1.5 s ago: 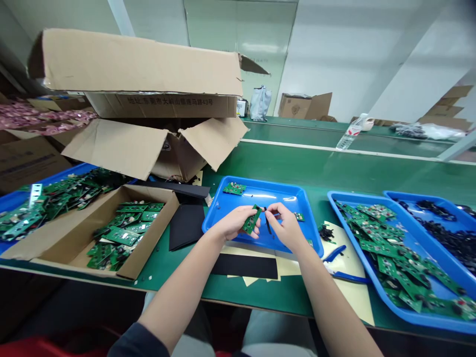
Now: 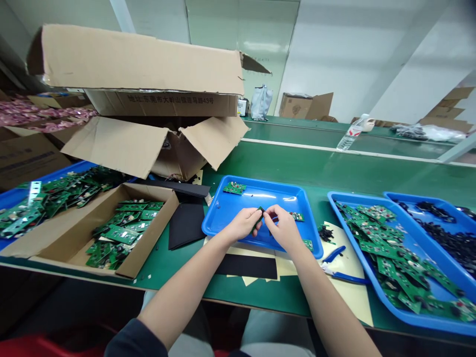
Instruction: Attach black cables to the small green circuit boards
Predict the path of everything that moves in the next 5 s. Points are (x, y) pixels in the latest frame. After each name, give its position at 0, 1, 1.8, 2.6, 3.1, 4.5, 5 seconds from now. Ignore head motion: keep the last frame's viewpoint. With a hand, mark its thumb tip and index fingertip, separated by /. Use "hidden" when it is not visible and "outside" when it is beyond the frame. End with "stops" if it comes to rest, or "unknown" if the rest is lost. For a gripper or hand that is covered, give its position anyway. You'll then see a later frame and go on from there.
small green circuit board: (257, 222) (255, 214) (264, 232) (260, 223) (261, 221) (262, 211) (259, 211)
thin black strip: (263, 211) (270, 208) (274, 213) (269, 202) (269, 202) (277, 202) (275, 202)
left hand: (266, 210)/(260, 225) (260, 200)/(263, 216) (276, 221)/(271, 239) (267, 207)/(265, 229) (268, 211)/(265, 228) (265, 215)/(270, 209) (265, 216)/(268, 206)
right hand: (265, 215)/(266, 219) (272, 207)/(271, 212) (280, 205)/(277, 193) (268, 212)/(267, 209) (268, 210)/(265, 210) (274, 205)/(272, 209) (271, 210)/(269, 215)

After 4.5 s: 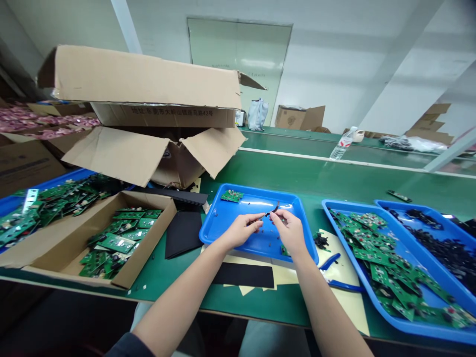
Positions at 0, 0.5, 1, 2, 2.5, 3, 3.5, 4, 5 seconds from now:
thin black strip: (274, 210) (272, 210) (263, 215) (269, 224) (265, 219) (264, 220) (264, 221) (258, 216) (257, 216)
left hand: (262, 223)/(267, 217) (263, 224)/(265, 214) (258, 218)/(258, 207) (262, 222)/(264, 210) (263, 226)/(266, 211) (264, 219)/(265, 208) (263, 220)/(266, 209) (265, 223)/(266, 210) (262, 215)/(262, 205)
right hand: (271, 213)/(269, 217) (268, 218)/(266, 223) (268, 220)/(260, 211) (269, 218)/(268, 230) (267, 218)/(267, 227) (266, 221)/(263, 216) (284, 228)/(265, 216) (285, 247)/(254, 216) (283, 237)/(253, 215)

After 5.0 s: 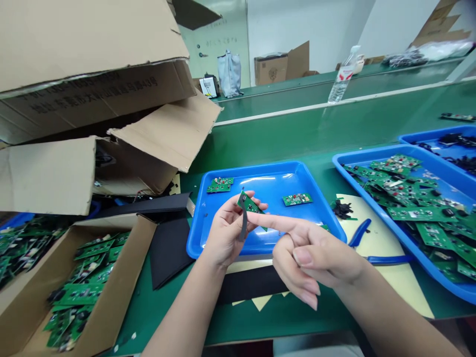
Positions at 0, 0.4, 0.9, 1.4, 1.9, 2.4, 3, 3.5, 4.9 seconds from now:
small green circuit board: (251, 207) (245, 201) (259, 211) (265, 212) (256, 217) (258, 217) (267, 230) (268, 239) (259, 211)
thin black strip: (244, 221) (258, 216) (273, 227) (268, 215) (264, 204) (260, 206) (272, 206) (274, 211) (272, 218)
left hand: (254, 214)/(251, 195) (251, 210)/(245, 192) (264, 222)/(262, 197) (269, 229)/(271, 203) (254, 216)/(260, 193) (257, 216)/(260, 195) (268, 237)/(272, 202) (273, 243)/(281, 225) (260, 218)/(263, 203)
right hand: (293, 257)/(240, 217) (271, 217)/(257, 221) (267, 217)/(276, 227) (267, 212)/(273, 219) (270, 211)/(266, 195) (273, 211)/(269, 217) (281, 203)/(274, 205) (282, 207)/(274, 209) (269, 217)/(275, 225)

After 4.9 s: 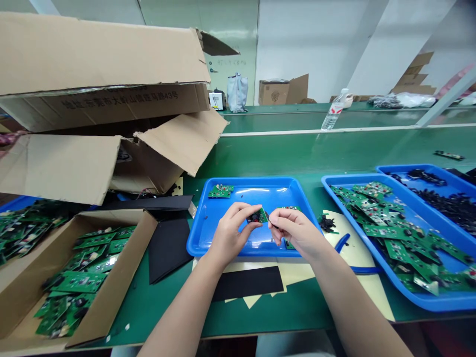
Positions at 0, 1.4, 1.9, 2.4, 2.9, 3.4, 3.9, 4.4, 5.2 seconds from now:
left hand: (259, 222)/(263, 209) (267, 232)/(269, 219) (263, 225)/(265, 209) (268, 229)/(267, 215) (267, 228)/(266, 215) (262, 220)/(254, 200) (259, 214)/(252, 200) (258, 217)/(256, 205) (258, 218)/(257, 207)
right hand: (268, 221)/(271, 229) (268, 225)/(274, 233) (272, 210)/(274, 209) (267, 214)/(275, 203) (265, 213)/(271, 199) (259, 207)/(264, 192) (358, 197)/(375, 170) (323, 204)/(326, 179) (330, 211)/(330, 211)

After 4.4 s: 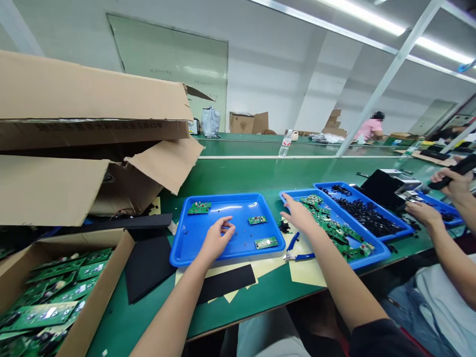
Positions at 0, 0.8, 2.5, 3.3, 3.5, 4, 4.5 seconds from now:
left hand: (234, 228)/(232, 219) (235, 227)/(233, 220) (183, 312)/(181, 298) (183, 314)/(177, 304) (183, 315)/(177, 303) (182, 312)/(176, 301) (180, 314)/(175, 305)
right hand: (282, 214)/(282, 195) (287, 219)/(288, 219) unknown

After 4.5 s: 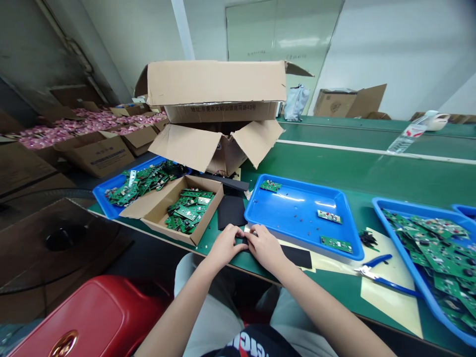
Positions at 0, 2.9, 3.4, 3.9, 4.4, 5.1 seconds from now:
small green circuit board: (270, 186) (270, 186) (269, 185) (283, 167) (303, 165) (305, 174)
thin black strip: hidden hidden hidden (405, 168) (349, 157) (341, 156)
left hand: (244, 246)/(242, 239) (292, 172)/(292, 168) (272, 189)/(268, 185) (290, 170)/(283, 164) (315, 166)/(318, 164) (320, 161)/(323, 163)

